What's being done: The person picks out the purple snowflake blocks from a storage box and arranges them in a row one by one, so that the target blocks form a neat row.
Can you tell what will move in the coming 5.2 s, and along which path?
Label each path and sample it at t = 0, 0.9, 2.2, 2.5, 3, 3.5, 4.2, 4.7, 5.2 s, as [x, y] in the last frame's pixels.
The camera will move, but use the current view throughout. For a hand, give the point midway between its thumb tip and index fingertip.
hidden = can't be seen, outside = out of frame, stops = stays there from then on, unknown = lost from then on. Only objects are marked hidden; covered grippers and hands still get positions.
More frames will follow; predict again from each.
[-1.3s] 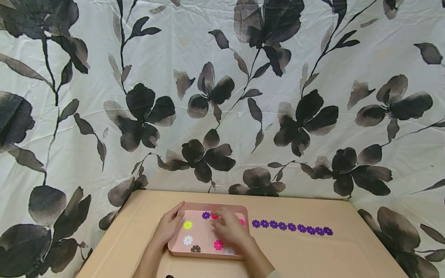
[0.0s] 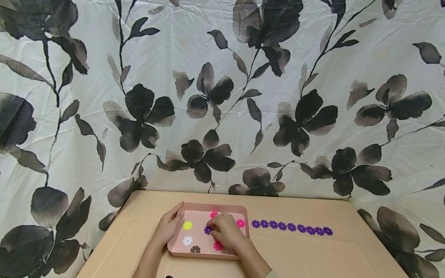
purple snowflake block: [208, 230] [208, 231] [230, 220] [237, 213] [258, 203] [274, 199] [305, 202] [323, 208] [339, 219]
right hand: [206, 232] [207, 234] [229, 218] [236, 213] [258, 203] [275, 199] [309, 202] [329, 209] [342, 220]

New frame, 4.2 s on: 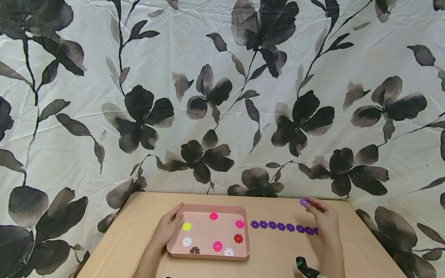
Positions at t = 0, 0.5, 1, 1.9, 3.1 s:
purple snowflake block: [304, 202] [322, 208] [337, 219] [334, 227] hidden
right hand: [307, 201] [327, 209] [341, 219] [337, 226] [319, 199]

